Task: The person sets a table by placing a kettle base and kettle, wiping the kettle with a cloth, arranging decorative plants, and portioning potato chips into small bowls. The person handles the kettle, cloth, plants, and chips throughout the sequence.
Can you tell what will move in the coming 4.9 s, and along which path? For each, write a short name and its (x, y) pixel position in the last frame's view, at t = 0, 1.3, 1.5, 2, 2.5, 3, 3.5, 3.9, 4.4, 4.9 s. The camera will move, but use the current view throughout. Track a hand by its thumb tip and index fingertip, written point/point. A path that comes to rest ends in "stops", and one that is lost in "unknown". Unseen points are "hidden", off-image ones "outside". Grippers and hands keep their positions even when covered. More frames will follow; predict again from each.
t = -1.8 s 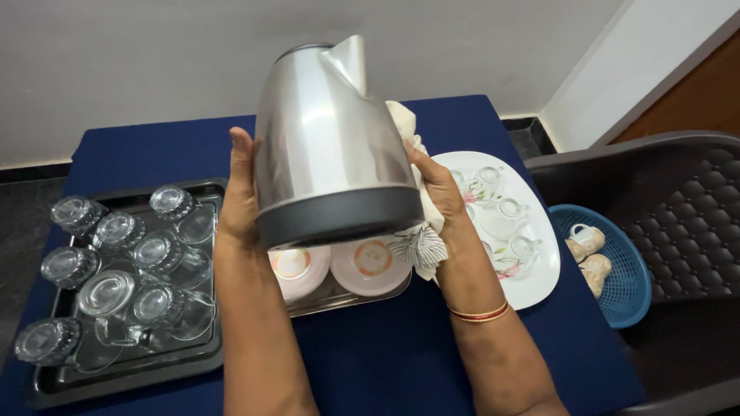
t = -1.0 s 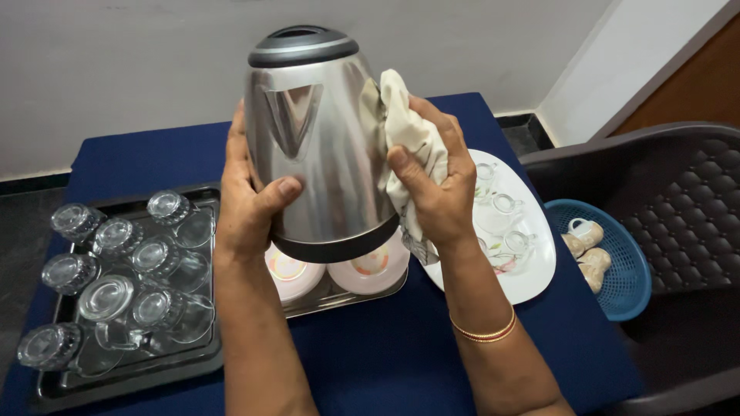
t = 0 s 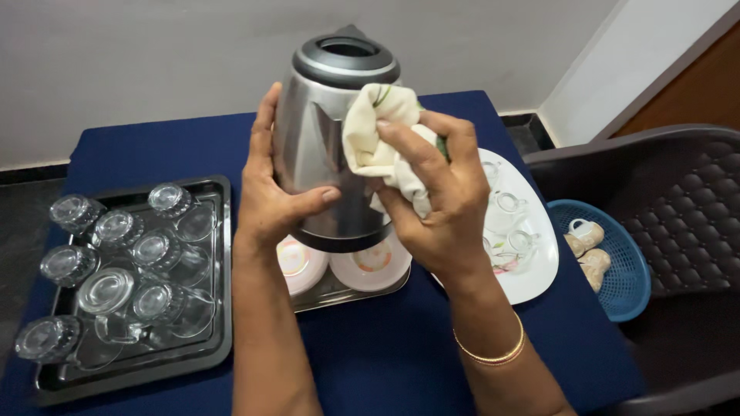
steel electric kettle with black handle: (338, 147) (340, 180) (337, 183) (342, 175) (336, 167) (337, 178) (276, 117) (282, 104) (312, 146) (323, 146)
cream cloth with leaf print: (387, 144) (444, 164) (435, 170) (403, 158) (412, 153) (438, 184) (350, 163) (325, 170) (415, 190) (398, 168)
left hand: (341, 200)/(281, 88) (264, 226)/(296, 117) (265, 224)/(304, 122) (313, 216)/(297, 109) (317, 216)/(285, 104) (267, 229)/(293, 119) (258, 166)/(221, 100) (276, 153)/(215, 100) (252, 190)/(269, 117) (296, 190)/(269, 103)
right hand: (381, 177)/(394, 128) (432, 147)/(427, 105) (423, 148)/(420, 112) (392, 178)/(391, 129) (403, 172)/(397, 125) (421, 150)/(414, 111) (358, 196)/(343, 154) (335, 201)/(318, 167) (397, 159)/(391, 123) (389, 175)/(384, 128)

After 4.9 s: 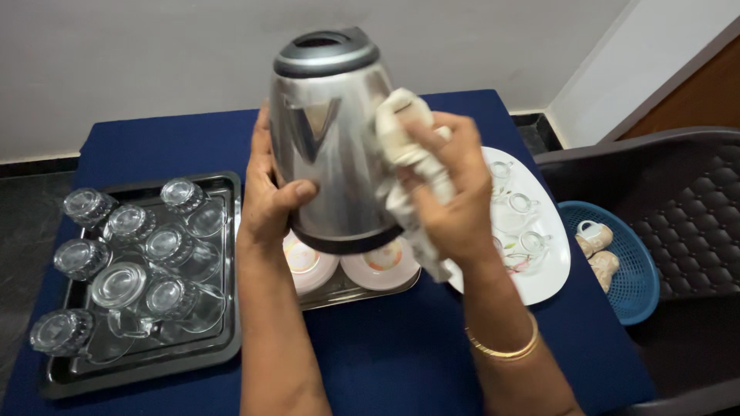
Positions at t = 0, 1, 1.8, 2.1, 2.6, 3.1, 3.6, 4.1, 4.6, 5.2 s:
steel electric kettle with black handle: (335, 143) (334, 133) (311, 115) (323, 81) (303, 114) (348, 124) (365, 136) (384, 144) (385, 144) (335, 124)
cream cloth with leaf print: (412, 168) (363, 164) (436, 191) (437, 174) (422, 178) (439, 186) (463, 195) (508, 151) (495, 148) (463, 192)
left hand: (309, 187)/(281, 99) (328, 177)/(269, 86) (241, 175)/(282, 146) (245, 136)/(247, 93) (246, 166)/(234, 98) (356, 192)/(274, 99) (381, 219)/(299, 106) (401, 221)/(334, 113) (399, 226)/(338, 109) (311, 203)/(266, 114)
right hand: (402, 175)/(399, 126) (378, 199)/(351, 158) (439, 135)/(426, 102) (442, 139)/(445, 102) (414, 156)/(428, 116) (437, 150)/(452, 115) (460, 169)/(453, 129) (516, 162)/(503, 101) (502, 157)/(493, 111) (472, 163)/(462, 115)

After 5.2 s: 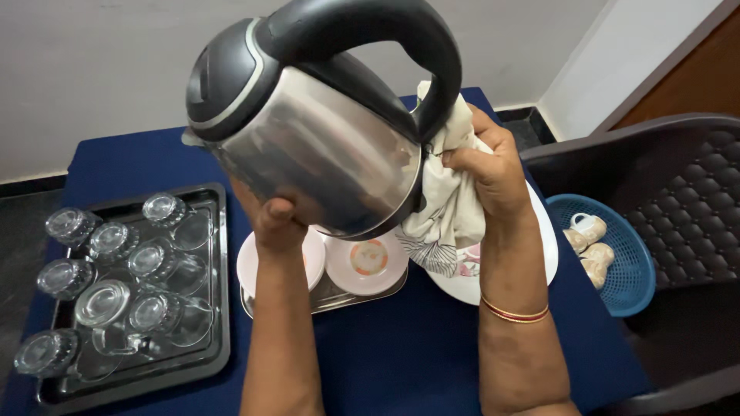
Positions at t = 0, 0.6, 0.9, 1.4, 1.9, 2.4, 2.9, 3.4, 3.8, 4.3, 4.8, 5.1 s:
steel electric kettle with black handle: (310, 129) (324, 124) (363, 122) (367, 133) (380, 153) (409, 161) (346, 132) (307, 126) (345, 146) (334, 139) (261, 120) (246, 117)
cream cloth with leaf print: (445, 191) (448, 144) (441, 231) (483, 172) (459, 188) (485, 159) (444, 172) (355, 161) (405, 163) (404, 165) (368, 172) (323, 179)
left hand: (288, 210)/(243, 123) (350, 195)/(240, 105) (393, 209)/(279, 97) (395, 206)/(317, 108) (406, 225)/(368, 125) (419, 231)/(396, 131) (358, 178)/(278, 99) (313, 162)/(245, 112) (358, 180)/(287, 98) (345, 174)/(271, 100) (245, 158)/(192, 118) (224, 148)/(176, 123)
right hand: (452, 161)/(439, 114) (450, 151)/(441, 98) (423, 166)/(424, 136) (491, 163)/(482, 114) (491, 207)/(440, 168) (507, 187)/(464, 136) (450, 158)/(438, 109) (375, 191)/(347, 145) (407, 176)/(387, 122) (407, 166)/(392, 116) (373, 183)/(347, 129) (343, 214)/(310, 171)

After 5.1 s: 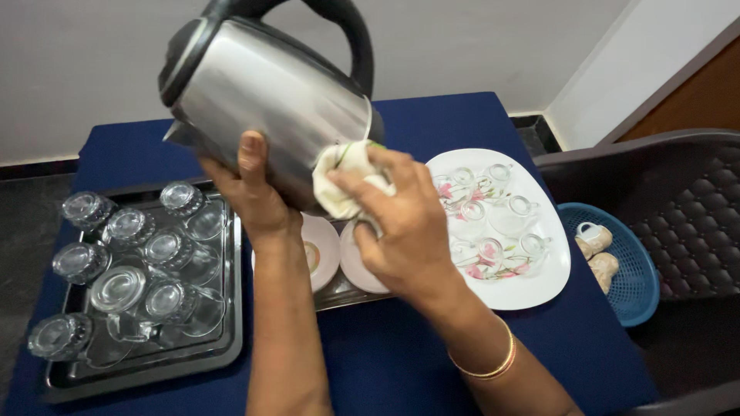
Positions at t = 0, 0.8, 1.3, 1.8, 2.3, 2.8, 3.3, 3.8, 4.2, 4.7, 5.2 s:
steel electric kettle with black handle: (275, 113) (330, 120) (345, 131) (357, 140) (368, 135) (305, 143) (307, 109) (317, 110) (323, 110) stops
cream cloth with leaf print: (347, 179) (656, 225) (655, 305) (614, 302) (624, 296) stops
left hand: (255, 143)/(203, 115) (291, 146)/(297, 114) unknown
right hand: (367, 214)/(339, 170) (673, 191)/(690, 150) (688, 294)/(710, 284) (639, 288)/(655, 286) (626, 174)/(640, 133) (404, 103)/(403, 82) (382, 100)/(388, 74) (383, 111)/(389, 84) (384, 111)/(391, 84) (388, 92)/(395, 64) (394, 102)/(396, 57)

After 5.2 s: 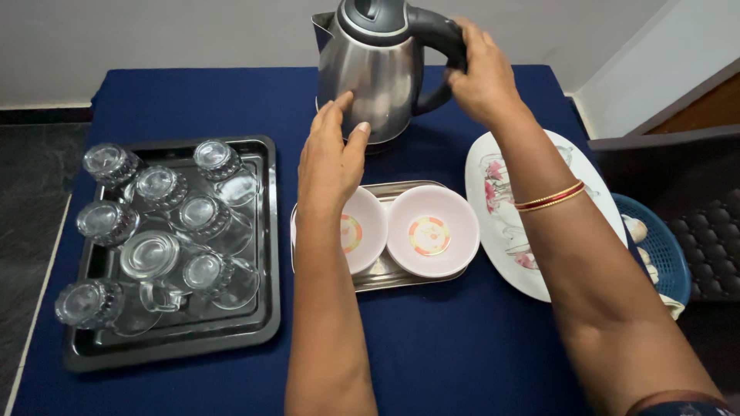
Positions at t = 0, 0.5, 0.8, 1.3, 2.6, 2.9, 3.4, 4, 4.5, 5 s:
steel electric kettle with black handle: (370, 72) (366, 76) (367, 79) (367, 85) (350, 78) stops
left hand: (361, 126)/(344, 96) (307, 124)/(285, 97) (319, 127)/(298, 101) (332, 146)/(317, 125) (381, 211)/(371, 179) (380, 227)/(373, 200) (381, 217)/(392, 176) (532, 241)/(543, 207) (607, 289)/(641, 269) (701, 359)/outside
right hand: (448, 72)/(458, 18) (371, 61)/(394, 4) (377, 66)/(390, 26) (381, 65)/(399, 47) (395, 256)/(403, 195) (390, 271)/(404, 203) (396, 260)/(411, 200) (524, 202)/(531, 178) (622, 252)/(631, 234) (723, 299)/outside

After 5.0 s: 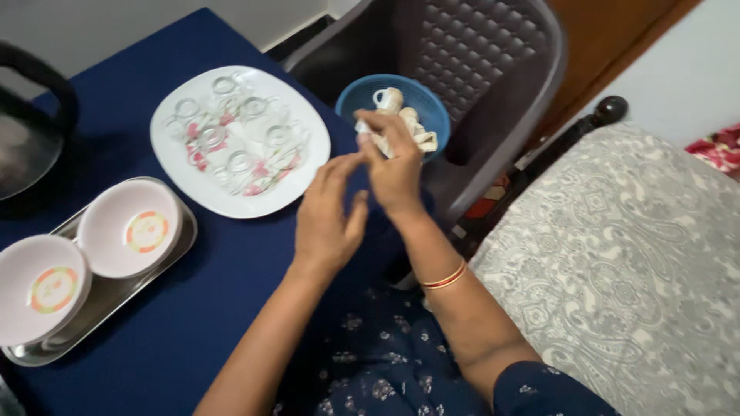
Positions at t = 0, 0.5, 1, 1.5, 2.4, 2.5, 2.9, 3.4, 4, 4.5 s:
round green artificial plant in white pot: hidden outside outside outside (336, 152) (236, 189) outside outside hidden outside
left hand: (363, 195)/(360, 156) (533, 210)/(539, 184) (602, 216)/(603, 201) (561, 207)/(560, 191) (354, 228)/(301, 140) (314, 247)/(251, 155) (176, 328)/(70, 240) (25, 412)/outside outside outside
right hand: (368, 136)/(366, 114) (656, 187)/(687, 179) outside outside (389, 210)/(398, 155) (353, 222)/(355, 153) (244, 270)/(214, 218) (99, 338)/(64, 305) outside outside

